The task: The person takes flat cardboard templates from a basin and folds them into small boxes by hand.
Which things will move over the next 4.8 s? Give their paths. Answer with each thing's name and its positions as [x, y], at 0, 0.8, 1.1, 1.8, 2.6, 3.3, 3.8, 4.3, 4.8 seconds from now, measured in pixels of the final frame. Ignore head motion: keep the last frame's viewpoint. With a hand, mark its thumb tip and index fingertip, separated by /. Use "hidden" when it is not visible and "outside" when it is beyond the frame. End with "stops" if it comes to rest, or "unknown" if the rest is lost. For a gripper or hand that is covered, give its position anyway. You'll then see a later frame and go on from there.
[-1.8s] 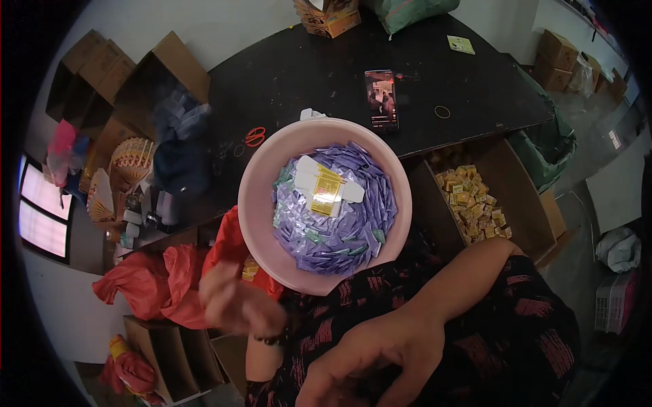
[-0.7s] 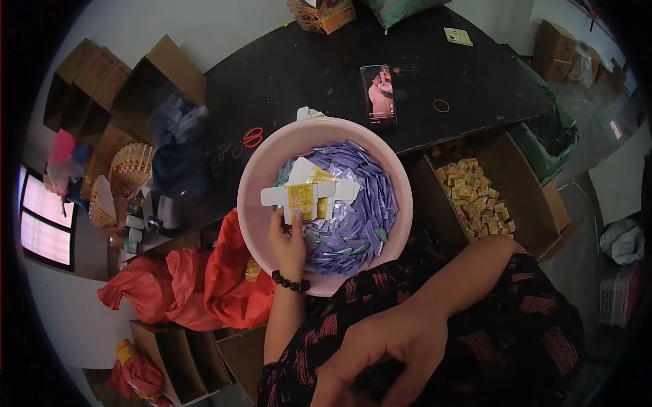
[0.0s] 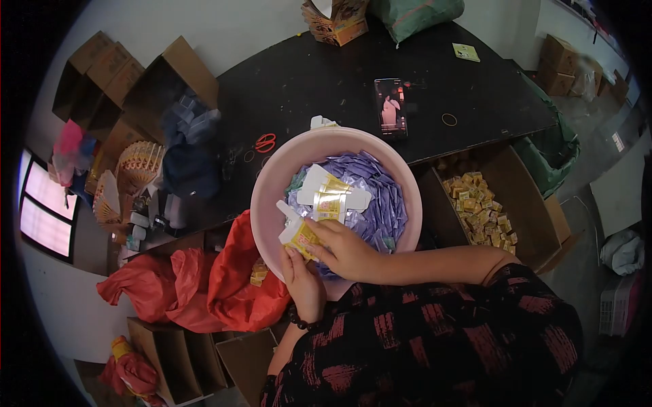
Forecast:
yellow and white cardboard box template: [304, 239] [320, 260] [324, 257] [330, 260] [309, 261] [311, 261] [333, 261] stops
left hand: [291, 249]/[293, 233] [318, 265]/[304, 243] [321, 260]/[301, 239] [324, 263]/[308, 241] [298, 258]/[298, 245] [304, 262]/[309, 248] [339, 266]/[327, 243] [348, 263]/[330, 239] [351, 269]/[332, 239]
right hand: [312, 245]/[307, 219] [323, 254]/[318, 246] [322, 246]/[325, 241] [329, 248]/[322, 244] [355, 251]/[349, 242] [359, 241]/[360, 237] [349, 237]/[348, 231] [347, 256]/[343, 251] [347, 263]/[345, 259]

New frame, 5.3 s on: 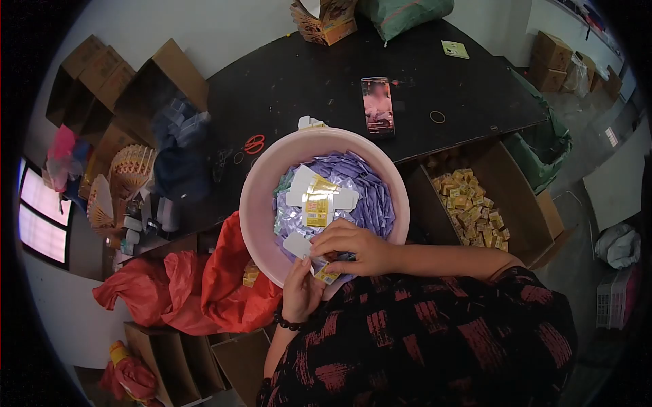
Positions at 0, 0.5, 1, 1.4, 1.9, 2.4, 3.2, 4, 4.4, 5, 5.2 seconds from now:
yellow and white cardboard box template: [317, 209] [317, 209] [317, 209] [317, 209] [317, 209] [317, 209] [319, 204] [301, 227] [302, 232] [318, 256] [319, 255]
left hand: [306, 261]/[316, 241] [315, 260]/[316, 240] [310, 256]/[315, 238] [322, 261]/[314, 237] [317, 259]/[313, 240] [303, 252]/[313, 245] [283, 250]/[263, 240] [289, 237]/[290, 222] [300, 245]/[283, 225] [319, 262]/[308, 242] [318, 260]/[305, 241]
right hand: [330, 269]/[317, 256] [330, 271]/[326, 263] [328, 255]/[327, 249] [328, 257]/[322, 250] [329, 263]/[322, 255] [324, 281]/[310, 251] [324, 209]/[324, 185] [310, 231]/[306, 217] [316, 240]/[304, 214] [317, 246]/[315, 242] [315, 243]/[314, 241]

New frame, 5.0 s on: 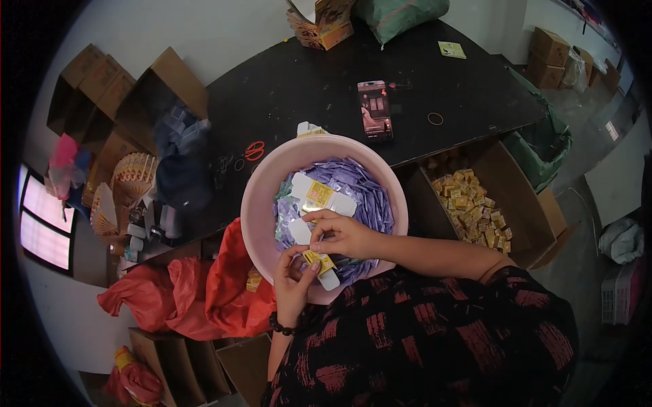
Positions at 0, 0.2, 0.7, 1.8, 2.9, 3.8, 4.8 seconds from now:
yellow and white cardboard box template: [317, 260] [318, 260] [320, 261] [282, 257] [305, 256] [318, 272] [316, 266]
small purple sachet: hidden hidden hidden hidden [319, 245] [309, 263] hidden
left hand: [319, 266]/[307, 247] [317, 265]/[305, 246] [317, 262]/[298, 241] [271, 257]/[275, 245] [301, 259]/[300, 248] [295, 259]/[316, 248] [299, 258]/[309, 239]
right hand: [316, 251]/[314, 247] [315, 248]/[313, 246] [316, 251]/[313, 242] [349, 264]/[334, 251] [330, 242]/[330, 238] [329, 266]/[317, 258] [319, 257]/[315, 248]

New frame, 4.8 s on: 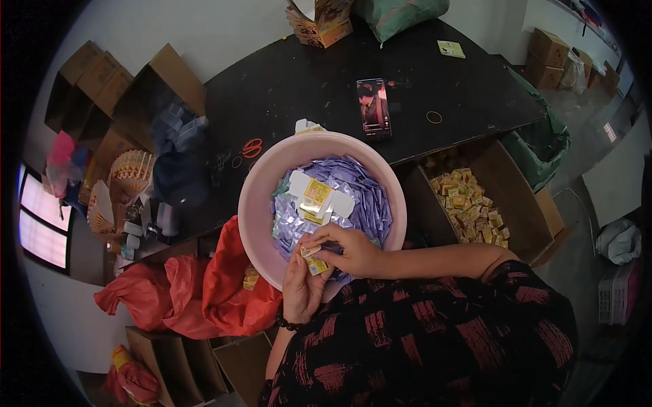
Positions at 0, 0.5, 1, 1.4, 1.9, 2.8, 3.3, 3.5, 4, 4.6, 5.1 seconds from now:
yellow and white cardboard box template: [316, 198] [316, 198] [316, 198] [312, 199] [291, 208] [290, 232] [293, 239] [295, 244] [309, 259] stops
left hand: [298, 256]/[307, 236] [307, 260]/[306, 239] [287, 259]/[289, 241] [214, 260]/[200, 257] [286, 243]/[283, 231] [278, 247]/[284, 232] [293, 251]/[274, 232] [298, 255]/[280, 235] [306, 264]/[295, 246] [301, 261]/[291, 249] [308, 262]/[288, 244]
right hand: [318, 254]/[314, 246] [318, 255]/[312, 249] [319, 271]/[307, 250] [327, 214]/[326, 193] [313, 211]/[310, 199] [301, 233]/[302, 210] [303, 247]/[291, 223] [306, 251]/[289, 226] [307, 257]/[302, 245] [304, 252]/[303, 247] [307, 247]/[304, 242]

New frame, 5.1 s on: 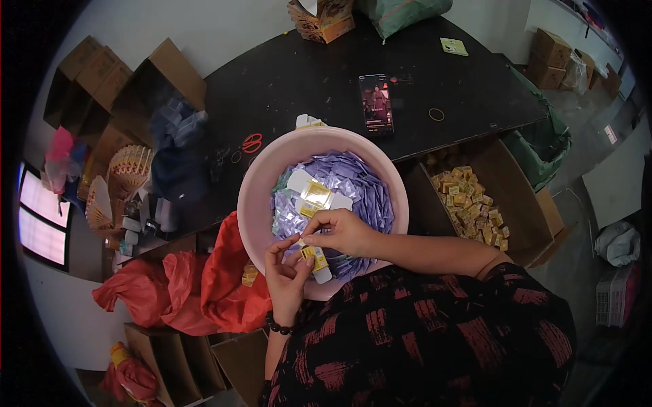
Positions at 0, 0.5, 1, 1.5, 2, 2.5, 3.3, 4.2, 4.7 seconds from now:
yellow and white cardboard box template: [314, 258] [316, 263] [279, 248] [287, 242] [304, 247] [303, 249] [319, 265] [316, 259] [305, 266]
left hand: [310, 260]/[290, 241] [303, 257]/[299, 245] [270, 250]/[272, 236] [281, 246]/[283, 238] [301, 250]/[300, 237] [299, 253]/[293, 239] [304, 255]/[313, 238] [306, 257]/[305, 233] [292, 257]/[292, 237]
right hand: [308, 244]/[306, 239] [315, 254]/[311, 246] [345, 261]/[335, 252] [344, 244]/[341, 240] [328, 240]/[322, 235] [329, 244]/[318, 239] [323, 267]/[316, 257] [315, 250]/[309, 244] [311, 267]/[301, 253]

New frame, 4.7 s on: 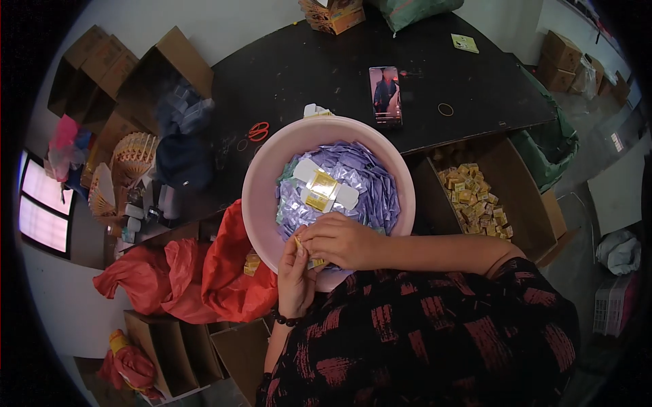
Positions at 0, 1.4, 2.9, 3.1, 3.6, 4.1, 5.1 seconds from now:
yellow and white cardboard box template: [323, 185] [304, 223] [316, 245] [314, 244] [275, 234] [304, 232] [307, 236]
left hand: [297, 247]/[298, 226] [298, 228]/[289, 214] [311, 241]/[304, 227] [303, 239]/[300, 229] [269, 234]/[265, 221] [297, 232]/[299, 221] [302, 237]/[304, 225]
right hand: [317, 258]/[307, 243] [314, 227]/[309, 203] [319, 237]/[318, 234] [324, 237]/[321, 231] [346, 244]/[344, 241] [333, 221]/[331, 217] [337, 230]/[327, 225]

